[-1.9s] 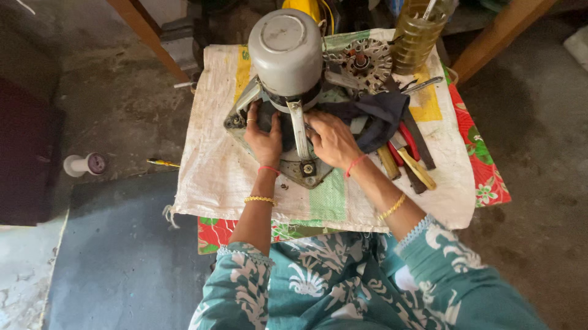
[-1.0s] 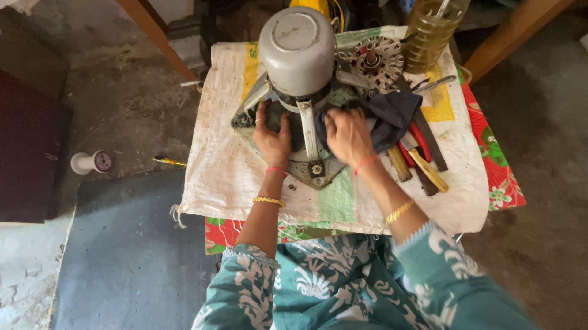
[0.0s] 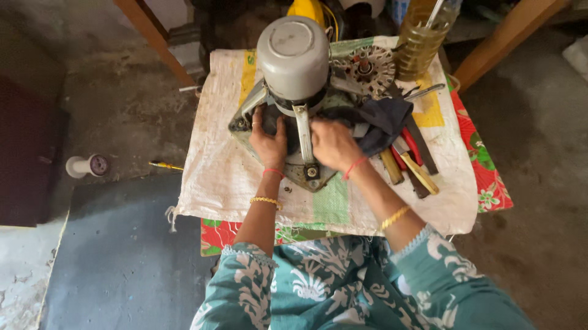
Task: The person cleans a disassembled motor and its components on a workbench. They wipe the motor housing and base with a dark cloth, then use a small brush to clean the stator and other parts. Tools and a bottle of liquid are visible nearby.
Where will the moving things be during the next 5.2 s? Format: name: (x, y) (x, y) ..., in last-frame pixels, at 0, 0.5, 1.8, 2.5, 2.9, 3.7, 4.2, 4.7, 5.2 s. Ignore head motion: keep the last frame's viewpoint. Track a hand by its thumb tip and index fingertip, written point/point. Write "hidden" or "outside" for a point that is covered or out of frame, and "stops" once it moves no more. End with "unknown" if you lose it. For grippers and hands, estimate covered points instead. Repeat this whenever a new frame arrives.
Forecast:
dark blue cloth: (379, 122) (378, 123) (374, 138) (375, 145) (380, 131) (448, 101) (404, 105) (367, 108) (361, 113)
right hand: (321, 138)/(319, 138) (321, 143)/(315, 135) (344, 183)/(335, 179) (334, 197)/(327, 192) (365, 167)/(360, 167) (478, 71)/(478, 65) (407, 113)/(412, 93) (377, 122)/(376, 111) (367, 132)/(360, 120)

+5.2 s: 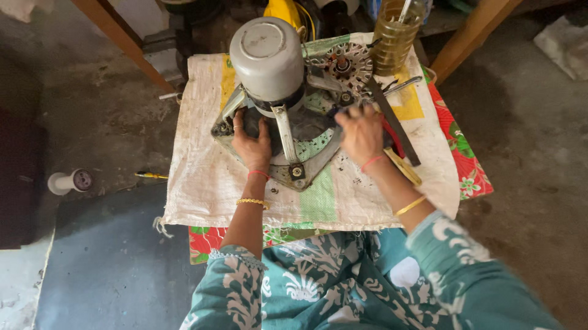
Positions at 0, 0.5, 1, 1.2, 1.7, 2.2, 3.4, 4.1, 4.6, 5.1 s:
grey fan motor with frame: (276, 104) (277, 105) (277, 103) (276, 105) (274, 104) (272, 106) (279, 100) (278, 100) (276, 100) (280, 92)
dark blue cloth: (342, 114) (336, 140) (352, 106) (342, 122) (308, 168) (268, 175) (232, 139) (253, 156) (235, 143) (314, 157)
left hand: (262, 119)/(241, 107) (263, 120)/(243, 109) (263, 121)/(243, 109) (263, 120)/(243, 109) (261, 124)/(241, 111) (268, 179)/(251, 166) (237, 151)/(227, 136) (257, 169)/(256, 150) (240, 154)/(233, 139) (322, 168)/(304, 140)
right hand: (348, 132)/(341, 121) (347, 152)/(344, 136) (355, 109)/(363, 99) (344, 136)/(346, 119) (325, 186)/(313, 176) (273, 195)/(262, 173) (336, 157)/(329, 144) (334, 154)/(328, 143) (334, 155)/(328, 144) (330, 145)/(324, 131)

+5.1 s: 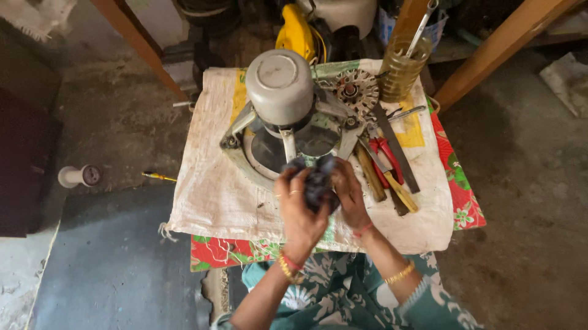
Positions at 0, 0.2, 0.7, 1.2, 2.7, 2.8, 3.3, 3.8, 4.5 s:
dark blue cloth: (316, 185) (343, 169) (364, 138) (316, 97) (281, 87) (281, 90) (252, 88) (267, 67) (290, 128)
left hand: (323, 198)/(307, 170) (343, 201)/(324, 146) (330, 90)/(281, 20) (284, 52)/(278, 46) (294, 87)/(266, 44) (287, 62)/(266, 33) (329, 92)/(309, 52) (300, 46)/(305, 41) (260, 117)/(254, 98)
right hand: (333, 175)/(329, 160) (343, 165)/(341, 151) (353, 151)/(364, 136) (330, 81)/(323, 85) (292, 83)/(275, 63) (340, 70)/(297, 67) (331, 104)/(330, 101) (327, 113)/(327, 106) (328, 109)/(327, 103)

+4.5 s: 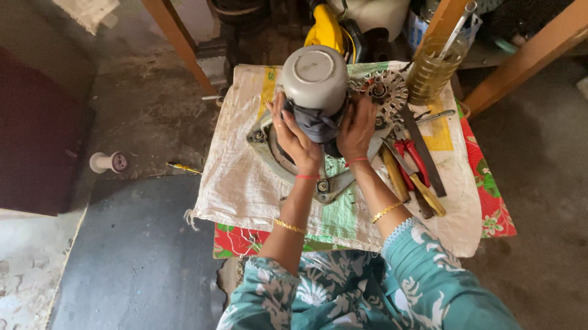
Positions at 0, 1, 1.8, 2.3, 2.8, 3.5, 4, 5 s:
grey fan motor with frame: (316, 119) (311, 125) (311, 124) (309, 125) (308, 127) (313, 138) (313, 138) (313, 131)
dark blue cloth: (315, 124) (270, 118) (264, 145) (289, 155) (322, 158) (326, 181) (319, 178) (366, 127)
left hand: (287, 113)/(281, 95) (279, 125)/(270, 102) (264, 152)/(253, 129) (293, 155)/(267, 135) (324, 165)/(321, 161) (312, 173)/(313, 159) (346, 84)/(303, 36) (340, 93)/(313, 53)
right hand: (352, 106)/(351, 100) (347, 112)/(351, 105) (348, 114)/(352, 106) (346, 112)/(349, 105) (345, 120)/(349, 105) (315, 197)/(322, 157) (302, 190)/(309, 173) (358, 130)/(361, 115)

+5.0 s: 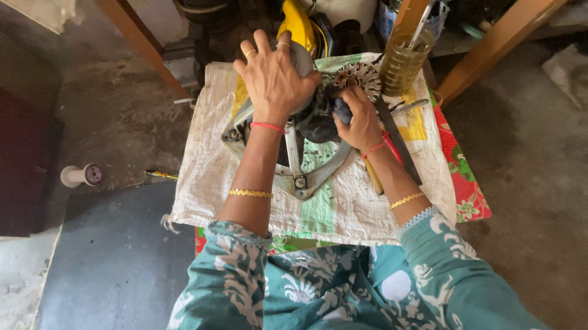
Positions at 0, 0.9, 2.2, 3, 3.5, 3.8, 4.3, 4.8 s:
grey fan motor with frame: (288, 115) (293, 119) (292, 109) (299, 102) (286, 104) (283, 108) (280, 107) (280, 113)
dark blue cloth: (343, 110) (317, 186) (413, 104) (413, 104) (413, 104) (413, 104) (341, 68) (323, 89)
left hand: (314, 76)/(284, 36) (314, 79)/(288, 38) (312, 132)/(293, 136) (251, 108)/(256, 124) (246, 92)/(248, 113) (247, 93)/(246, 111) stops
right hand: (337, 115)/(338, 99) (318, 200)/(315, 194) (347, 92)/(344, 97) (334, 120)/(325, 140) (299, 131)/(300, 146) (358, 110)/(372, 102) (338, 88)/(341, 64) (332, 105)/(320, 77)

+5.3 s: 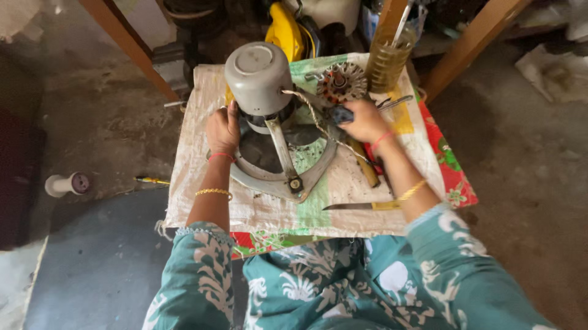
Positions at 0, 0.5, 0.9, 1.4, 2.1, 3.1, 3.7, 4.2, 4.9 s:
dark blue cloth: (342, 116) (335, 113) (340, 151) (329, 148) (328, 176) (273, 176) (329, 174) (298, 187) (330, 172)
right hand: (343, 121)/(346, 114) (340, 145)/(334, 121) (356, 160)/(333, 156) (341, 168)/(321, 155) (348, 191)/(324, 189) (284, 195)/(267, 182) (336, 181)/(329, 170) (304, 209)/(287, 193) (340, 180)/(323, 173)

